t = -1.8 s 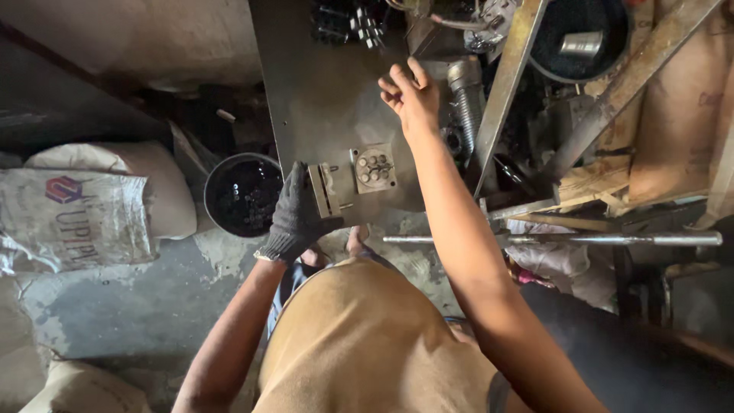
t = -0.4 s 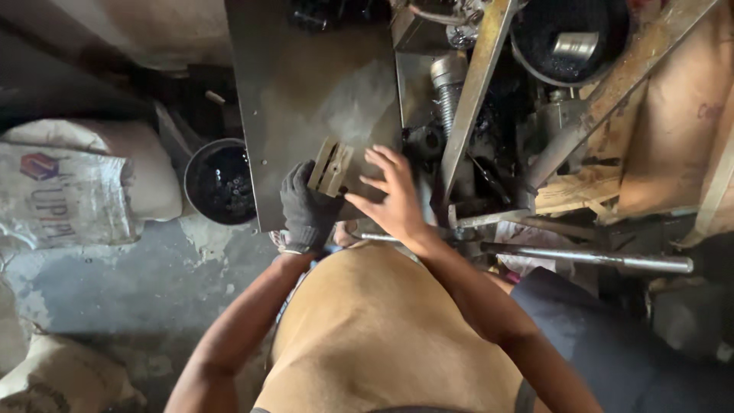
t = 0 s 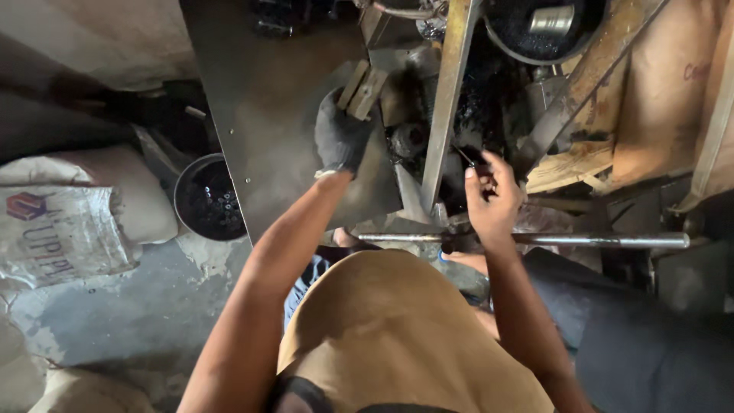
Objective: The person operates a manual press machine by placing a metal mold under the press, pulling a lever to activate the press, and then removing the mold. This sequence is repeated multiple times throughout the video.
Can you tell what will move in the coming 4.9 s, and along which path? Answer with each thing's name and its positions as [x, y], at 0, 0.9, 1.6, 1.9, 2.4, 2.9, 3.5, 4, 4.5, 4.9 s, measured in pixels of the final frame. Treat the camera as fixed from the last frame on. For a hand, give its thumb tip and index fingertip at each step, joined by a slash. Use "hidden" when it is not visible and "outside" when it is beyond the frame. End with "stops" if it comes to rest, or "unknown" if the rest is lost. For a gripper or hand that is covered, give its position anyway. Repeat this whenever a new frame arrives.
metal mold block: [362, 89] [392, 53] [416, 54] [409, 34] stops
long steel screw handle bar: [516, 239] [516, 239] [516, 239] [520, 242] [484, 228] [482, 237] [478, 242] [441, 233] [438, 218] [422, 220]
left hand: [371, 111]/[343, 92] [378, 73]/[375, 61] [389, 74]/[381, 53] [319, 170]/[315, 150] [313, 209]/[313, 193] [314, 217]/[313, 200] [367, 267]/[355, 256] [344, 270]/[316, 277] [361, 251]/[349, 248] [364, 245]/[359, 244]
right hand: [470, 172]/[484, 156] [463, 178]/[469, 172] [470, 182]/[473, 172] [533, 256]/[539, 245] [395, 248]/[390, 231] [603, 252]/[593, 237] [627, 210]/[641, 203] [558, 171]/[549, 171] [558, 163]/[548, 158] [605, 124]/[605, 118]

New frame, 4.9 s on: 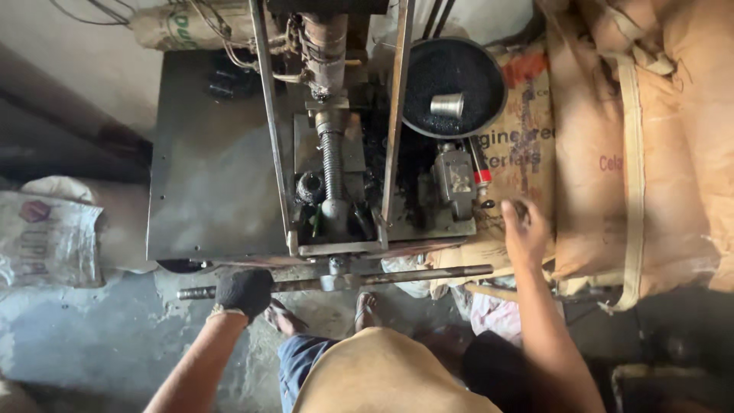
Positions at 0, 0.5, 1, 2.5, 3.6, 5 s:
switch lever with black knob: [486, 204] [463, 167] [460, 160] [460, 158] [461, 157] hidden
right hand: [505, 206]/[511, 202] [459, 168]/[461, 159] [458, 155]/[458, 151] [458, 154]/[458, 150] [463, 151]/[461, 145] [484, 198]/[481, 191]

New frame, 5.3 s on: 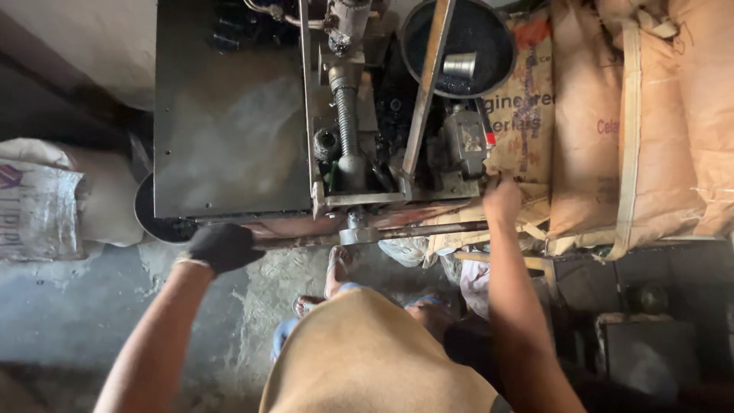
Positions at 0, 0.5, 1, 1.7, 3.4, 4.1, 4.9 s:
long steel screw handle bar: [358, 236] [358, 249] [363, 259] [365, 255] [362, 238] [401, 254] [434, 251]
left hand: [263, 254]/[254, 244] [253, 254]/[242, 251] [253, 251]/[241, 251] [251, 252]/[240, 251] [245, 247]/[236, 242] [278, 261]/[271, 263] [242, 210]/[249, 202]
right hand: [496, 173]/[499, 168] [451, 95]/[447, 88] [386, 57]/[387, 50] [367, 50]/[369, 53] outside [608, 210]/[576, 218] [325, 251]/[325, 249]

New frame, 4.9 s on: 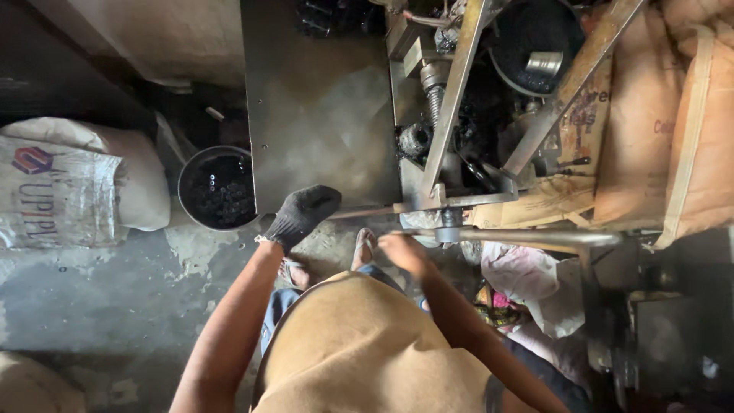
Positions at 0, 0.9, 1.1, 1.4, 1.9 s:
metal mold block: [424, 56] [424, 56] [424, 56] [407, 60] [356, 98]
long steel screw handle bar: [482, 235] [510, 226] stops
left hand: [335, 207]/[337, 199] [375, 152]/[371, 141] [409, 88]/[395, 61] [414, 52]/[385, 37] [347, 113]/[337, 77]
right hand: [385, 240]/[382, 237] [623, 153]/[636, 143] [488, 51]/[486, 55] [442, 68]/[435, 77] [475, 129]/[471, 120]

